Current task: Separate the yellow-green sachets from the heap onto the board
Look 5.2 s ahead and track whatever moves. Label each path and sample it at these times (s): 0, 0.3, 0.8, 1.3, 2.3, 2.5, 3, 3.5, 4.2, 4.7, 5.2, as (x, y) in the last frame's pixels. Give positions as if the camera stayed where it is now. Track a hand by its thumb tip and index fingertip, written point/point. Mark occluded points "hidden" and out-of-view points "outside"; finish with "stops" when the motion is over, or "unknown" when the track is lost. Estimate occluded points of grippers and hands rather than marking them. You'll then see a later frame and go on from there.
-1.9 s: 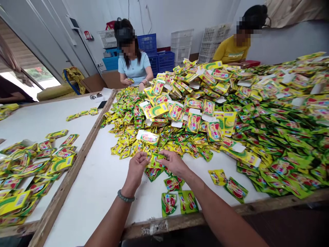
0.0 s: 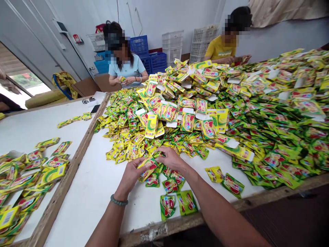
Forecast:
yellow-green carton 1: (148, 169) (146, 168) (143, 170) (141, 173) (40, 178) (37, 189) stops
yellow-green sachet bunch 2: hidden hidden hidden hidden hidden hidden (160, 151) (156, 152) (154, 157) (161, 148) (164, 148)
yellow-green carton 2: (151, 125) (151, 125) (151, 125) (151, 125) (151, 125) (151, 125) (151, 125) (151, 125) (151, 125) (151, 125) (146, 130)
left hand: (150, 165)/(150, 160) (149, 162)/(148, 157) (146, 164)/(146, 160) (145, 166)/(145, 162) (93, 159)/(87, 157) (140, 161)/(138, 160) (153, 154)/(148, 154) (152, 156)/(149, 154) (149, 153)/(153, 156) (155, 142)/(152, 144) (151, 133)/(137, 119)
right hand: (156, 158)/(155, 152) (155, 152)/(156, 154) (153, 159)/(156, 158) (152, 163)/(155, 164) (159, 144)/(158, 140) (158, 148)/(157, 146) (164, 149)/(162, 145) (161, 148)/(164, 148) (159, 152)/(158, 151) (161, 146)/(160, 145) (165, 146)/(162, 143)

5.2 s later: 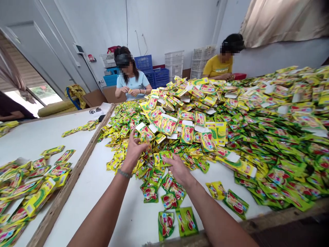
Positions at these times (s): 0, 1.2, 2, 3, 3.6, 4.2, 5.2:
yellow-green sachet bunch 2: (163, 159) (158, 165) (152, 166) hidden hidden hidden hidden
yellow-green carton 2: (146, 141) (146, 179) (145, 179) (129, 186) (10, 218) (10, 218) hidden
left hand: (150, 144)/(138, 130) (145, 175)/(144, 168) (144, 174)/(143, 167) (124, 178)/(124, 173) (136, 164)/(129, 166) (130, 176)/(131, 164) (146, 174)/(142, 174)
right hand: (163, 157)/(161, 154) (156, 166)/(158, 167) (154, 166)/(154, 165) (136, 180)/(137, 176) (148, 168)/(151, 167) (146, 183)/(145, 175) (159, 168)/(155, 162)

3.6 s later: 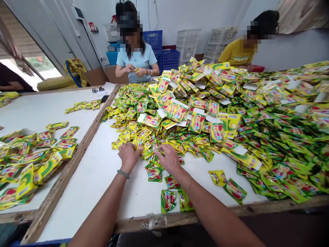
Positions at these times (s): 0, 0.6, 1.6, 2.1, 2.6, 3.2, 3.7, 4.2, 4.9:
yellow-green sachet bunch 3: hidden hidden (155, 158) (161, 150) (179, 139) (175, 141) (168, 148) hidden hidden
yellow-green carton 3: (168, 123) (168, 123) (168, 123) (168, 123) (168, 118) (160, 155) (155, 161) (155, 157) hidden
left hand: (142, 146)/(135, 147) (136, 157)/(138, 145) (153, 156)/(149, 156) (161, 148)/(159, 148) (170, 122)/(170, 119) (159, 153)/(158, 147) (160, 155)/(159, 152) (159, 154)/(157, 148) unknown
right hand: (155, 151)/(158, 151) (152, 164)/(151, 157) (165, 152)/(162, 146) (160, 147)/(160, 146) (180, 136)/(180, 134) (171, 140)/(171, 137) (166, 149)/(165, 144) (163, 147)/(161, 148) (166, 142)/(164, 139)

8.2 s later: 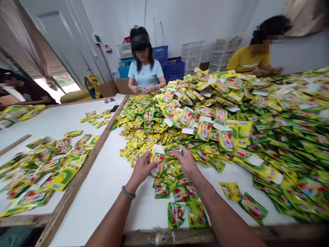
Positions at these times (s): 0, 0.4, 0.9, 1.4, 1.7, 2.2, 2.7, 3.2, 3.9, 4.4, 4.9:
yellow-green sachet bunch 4: (175, 150) (172, 156) hidden hidden hidden hidden hidden hidden hidden hidden hidden
yellow-green carton 4: (157, 161) (162, 170) (159, 167) (153, 173) (147, 180) hidden hidden hidden hidden hidden hidden
yellow-green sachet bunch 5: hidden hidden hidden hidden hidden hidden (180, 146) (162, 155) (163, 160) (170, 158) (182, 148)
left hand: (161, 160)/(159, 154) (166, 167)/(165, 161) (163, 164)/(162, 159) (156, 166)/(156, 162) (153, 172)/(153, 167) (119, 143)/(113, 143) (156, 151)/(149, 148) (165, 157)/(160, 153) (162, 158)/(161, 153) (170, 159)/(166, 153) unknown
right hand: (170, 151)/(169, 148) (168, 157)/(171, 159) (166, 154)/(164, 162) (154, 170)/(155, 168) (149, 174)/(151, 177) (169, 146)/(167, 147) (177, 147)/(179, 147) (175, 169)/(178, 164) (176, 161)/(176, 158) (169, 162)/(170, 151) (181, 149)/(180, 148)

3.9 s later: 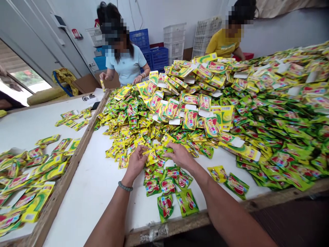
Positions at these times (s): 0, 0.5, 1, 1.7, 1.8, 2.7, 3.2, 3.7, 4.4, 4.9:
yellow-green sachet bunch 5: (151, 156) (158, 153) (169, 141) (169, 145) (170, 146) (172, 143) (167, 146) (164, 148) (164, 145) hidden
yellow-green carton 5: (172, 109) (172, 109) (172, 109) (172, 109) (176, 125) (155, 161) (154, 163) (153, 166) (156, 161) (152, 162)
left hand: (150, 154)/(148, 150) (157, 154)/(153, 149) unknown
right hand: (164, 155)/(165, 151) (157, 157)/(158, 146) (168, 142)/(167, 141) (167, 146)/(168, 147) (167, 147)/(169, 148) (169, 143)/(168, 144) (165, 148)/(169, 150) (163, 151)/(164, 152) (162, 150)/(163, 146) (155, 153)/(154, 148)

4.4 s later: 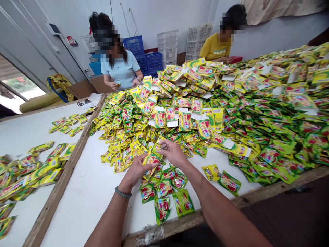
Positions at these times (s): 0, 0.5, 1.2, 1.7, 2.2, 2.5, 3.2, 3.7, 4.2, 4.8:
yellow-green carton 5: (152, 163) (148, 164) (57, 169) stops
yellow sachet bunch: hidden hidden hidden (153, 152) (155, 149) (168, 141) (175, 134) (165, 146) (159, 146) hidden
yellow-green carton 6: (160, 118) (160, 118) (160, 118) (160, 118) (160, 118) (160, 118) (156, 147) (154, 160) (152, 161) (150, 160)
left hand: (158, 165)/(157, 160) (155, 161)/(155, 158) (151, 160)/(146, 161) (148, 154)/(144, 152) (152, 151)/(148, 153) (161, 138)/(160, 138) (155, 147)/(154, 146) (157, 161)/(157, 156) (155, 157)/(155, 152) (153, 157)/(151, 152)
right hand: (156, 152)/(157, 148) (149, 155)/(148, 150) (157, 148)/(159, 148) (156, 151)/(156, 147) (156, 149)/(156, 149) (167, 140)/(167, 141) (170, 135)/(172, 137) (161, 148)/(163, 147) (158, 145)/(159, 146) (155, 151)/(154, 151)

